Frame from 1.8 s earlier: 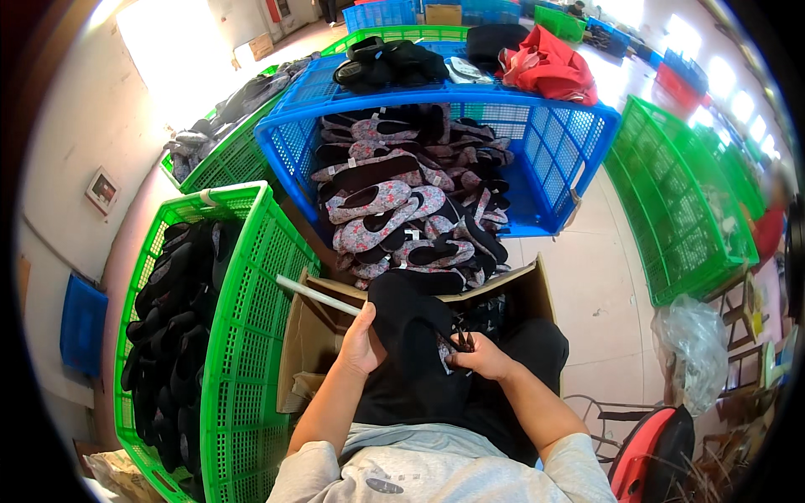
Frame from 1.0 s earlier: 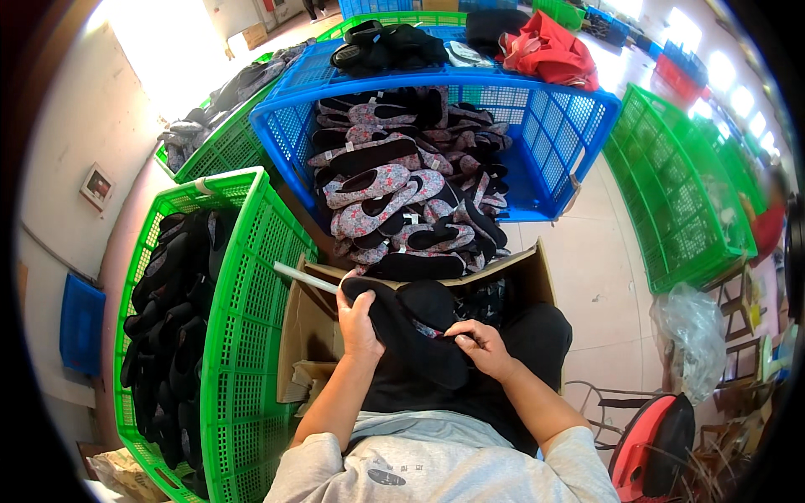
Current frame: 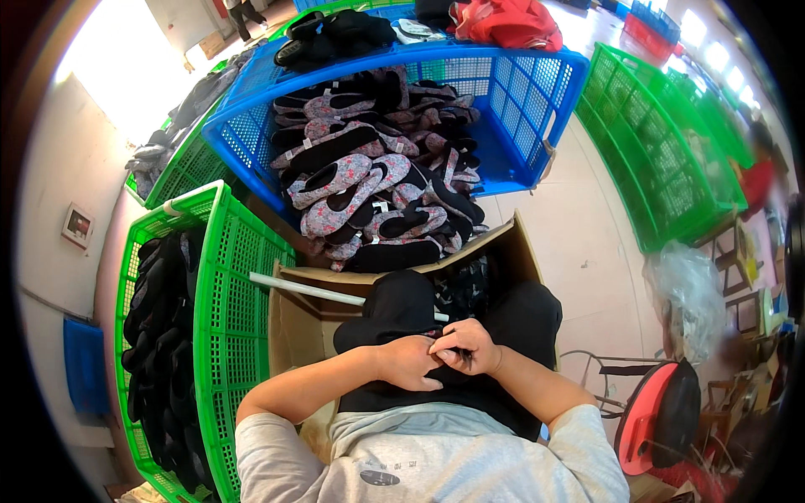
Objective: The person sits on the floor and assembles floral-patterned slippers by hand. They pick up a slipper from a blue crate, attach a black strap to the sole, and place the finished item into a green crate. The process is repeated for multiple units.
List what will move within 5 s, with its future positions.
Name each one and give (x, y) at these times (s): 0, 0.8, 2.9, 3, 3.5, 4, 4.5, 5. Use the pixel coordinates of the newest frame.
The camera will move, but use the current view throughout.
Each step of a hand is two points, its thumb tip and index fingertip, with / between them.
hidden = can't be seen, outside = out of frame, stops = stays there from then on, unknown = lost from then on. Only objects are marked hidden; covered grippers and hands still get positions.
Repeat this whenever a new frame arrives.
black slipper with floral lining: (392, 337) (388, 286) (415, 305) (415, 300) (431, 267) (385, 256) (152, 273) (196, 295)
small black scissors: (462, 356) (451, 309) hidden hidden hidden (451, 318) (457, 308) (457, 307)
left hand: (436, 385)/(437, 368) (356, 255)/(362, 242) (375, 285)/(407, 270) (371, 281)/(403, 265) (456, 357)/(445, 346) (403, 329)/(393, 324) (165, 324)/(156, 314) (201, 325)/(191, 311)
right hand: (438, 352)/(435, 351) (441, 322)/(432, 282) (427, 351)/(414, 304) (427, 352)/(413, 306) (451, 302)/(443, 286) (453, 293)/(433, 293) (447, 302)/(433, 297) (447, 305)/(436, 298)

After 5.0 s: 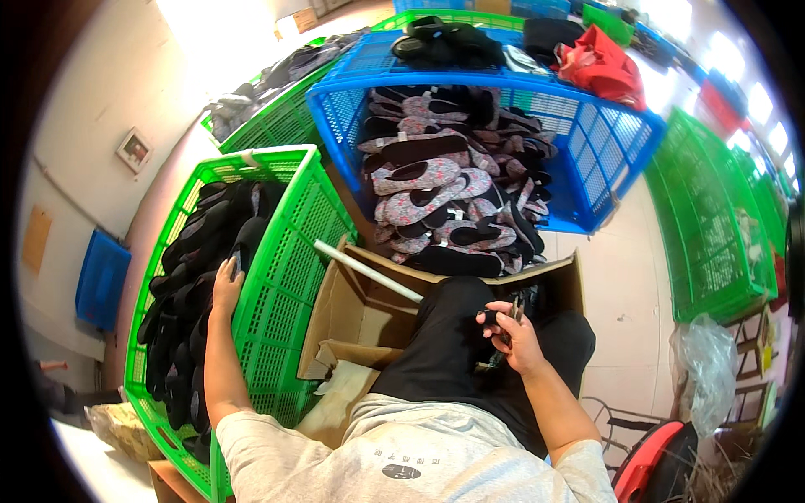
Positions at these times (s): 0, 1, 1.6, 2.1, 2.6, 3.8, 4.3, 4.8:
left hand: (245, 275)/(238, 260) (240, 241)/(239, 237) (485, 324)/(497, 292) (466, 271)/(463, 272) (486, 300)/(481, 299) stops
right hand: (503, 315)/(493, 307) (514, 312)/(506, 299) (506, 329)/(523, 287) (505, 304)/(505, 308) (499, 304)/(499, 312) stops

